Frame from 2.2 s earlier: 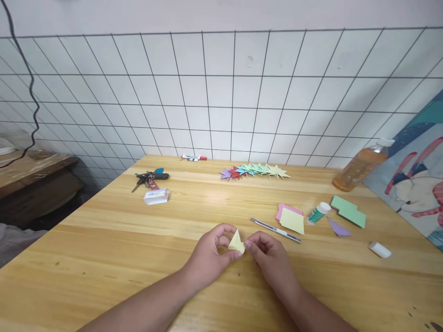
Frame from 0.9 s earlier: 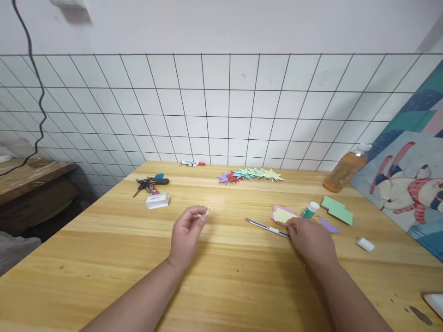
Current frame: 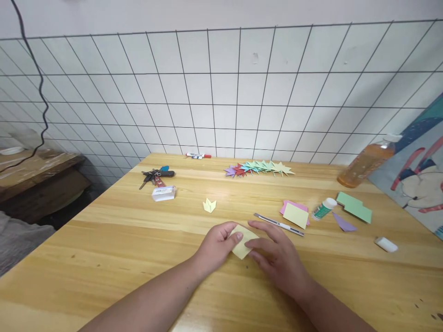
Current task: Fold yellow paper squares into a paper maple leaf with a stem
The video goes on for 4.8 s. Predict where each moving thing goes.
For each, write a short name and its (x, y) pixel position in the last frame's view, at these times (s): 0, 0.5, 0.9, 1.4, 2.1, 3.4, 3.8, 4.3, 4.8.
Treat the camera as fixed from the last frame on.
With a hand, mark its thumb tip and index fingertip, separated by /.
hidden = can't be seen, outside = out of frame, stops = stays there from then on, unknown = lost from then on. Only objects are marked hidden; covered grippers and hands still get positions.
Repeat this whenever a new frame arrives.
yellow paper square: (242, 241) (244, 236) (250, 239) (247, 238) (248, 238) (247, 240) (249, 240) (249, 240) (252, 236)
left hand: (247, 234)/(251, 234) (251, 245)/(256, 233) (249, 246)/(256, 241) (248, 245)/(243, 256) (247, 244)/(245, 255) (247, 248)/(237, 257) (247, 244)/(248, 258) (248, 247)/(247, 260) (247, 241)/(246, 254)
right hand: (253, 249)/(246, 246) (255, 238)/(255, 244) (256, 241)/(253, 229) (256, 239)/(258, 245) (255, 238)/(254, 246) (254, 237)/(256, 246) (256, 234)/(258, 246) (256, 235)/(258, 245) (249, 243)/(251, 246)

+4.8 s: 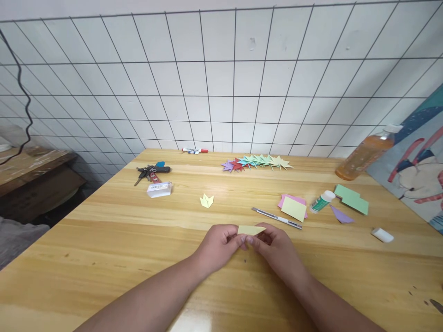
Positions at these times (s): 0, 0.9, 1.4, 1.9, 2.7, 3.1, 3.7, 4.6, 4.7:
yellow paper square: (250, 231) (245, 232) (242, 237) (250, 233) (256, 224) (249, 231) (249, 233) (244, 235) (245, 241)
left hand: (245, 236)/(244, 248) (246, 239)/(243, 246) (249, 242)/(248, 245) (244, 240)/(233, 249) (236, 227)/(237, 234) (241, 233)/(240, 246) (243, 236)/(241, 250) (241, 232)/(240, 236) (241, 233)/(240, 233)
right hand: (247, 238)/(249, 241) (254, 233)/(261, 242) (247, 240)/(253, 248) (256, 232)/(265, 246) (264, 225)/(273, 240) (256, 230)/(261, 241) (256, 232)/(255, 227) (256, 243)/(248, 243) (255, 244)/(245, 248)

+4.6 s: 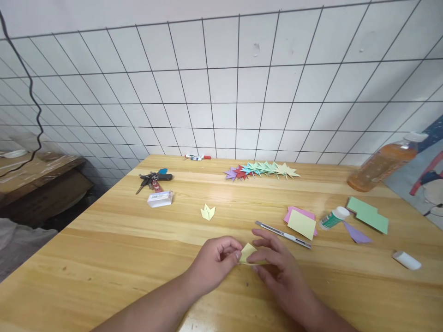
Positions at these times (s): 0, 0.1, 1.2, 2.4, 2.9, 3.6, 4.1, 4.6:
yellow paper square: (247, 254) (249, 262) (249, 253) (254, 246) (256, 247) (251, 241) (254, 248) (253, 246)
left hand: (244, 251)/(243, 254) (244, 252)/(243, 251) (245, 252)/(241, 247) (256, 264)/(256, 278) (247, 247)/(251, 270) (254, 258)/(252, 264) (255, 263)/(251, 272) (256, 265)/(254, 263)
right hand: (261, 265)/(251, 264) (259, 265)/(248, 270) (254, 272)/(245, 264) (257, 250)/(261, 260) (259, 247)/(264, 258) (254, 255)/(258, 228) (255, 252)/(260, 268) (258, 248)/(261, 265)

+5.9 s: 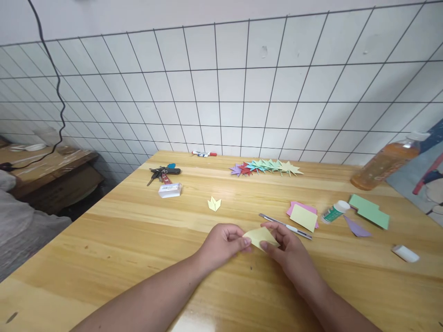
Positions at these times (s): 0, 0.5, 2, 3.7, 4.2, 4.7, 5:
yellow paper square: (260, 238) (261, 248) (258, 255) (258, 254) (256, 255) (250, 241) (255, 263)
left hand: (254, 240)/(250, 245) (253, 241)/(250, 250) (251, 239)/(248, 248) (248, 243)/(246, 254) (244, 244)/(243, 254) unknown
right hand: (261, 239)/(262, 227) (259, 243)/(259, 235) (264, 249)/(249, 246) (258, 243)/(254, 246) (259, 246)/(257, 254) (259, 237)/(259, 245) (254, 245)/(253, 246)

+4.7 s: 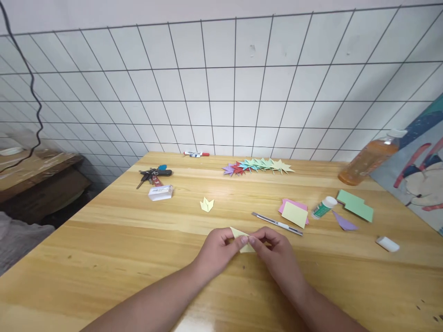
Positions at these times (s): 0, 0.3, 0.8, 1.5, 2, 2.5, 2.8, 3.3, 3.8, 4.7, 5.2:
yellow paper square: (242, 241) (247, 262) (247, 265) (247, 268) (246, 264) (245, 262) (243, 248) (241, 246) (242, 253) (241, 236) (248, 256)
right hand: (251, 236)/(251, 244) (246, 245)/(246, 245) (248, 243)/(247, 245) (250, 242)/(250, 249) (250, 240)/(249, 247) (248, 241)/(250, 246) (248, 239)/(246, 240) (244, 246)/(245, 257) (245, 244)/(243, 253) (247, 241)/(254, 252) (252, 237)/(255, 245)

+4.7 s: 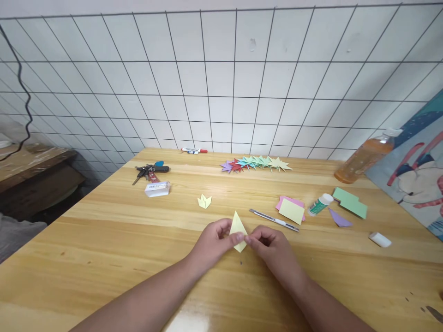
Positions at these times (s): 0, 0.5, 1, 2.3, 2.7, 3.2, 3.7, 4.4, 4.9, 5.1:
yellow paper square: (238, 231) (245, 251) (242, 247) (240, 234) (243, 235) (242, 237) (239, 233) (243, 228) stops
left hand: (245, 232)/(242, 235) (247, 253)/(233, 264) (245, 251)/(234, 261) (243, 233)/(241, 240) (242, 234)/(240, 244) (245, 239)/(242, 243) (241, 232)/(239, 241) (246, 241)/(246, 248) (243, 238)/(241, 252) (243, 239)/(239, 254)
right hand: (244, 237)/(251, 248) (250, 233)/(252, 240) (256, 227)/(253, 226) (245, 237)/(246, 240) (250, 237)/(253, 247) (249, 238)/(251, 243) (250, 244)/(240, 242) (248, 235)/(250, 235) (247, 236)/(249, 242) (247, 236)/(248, 245)

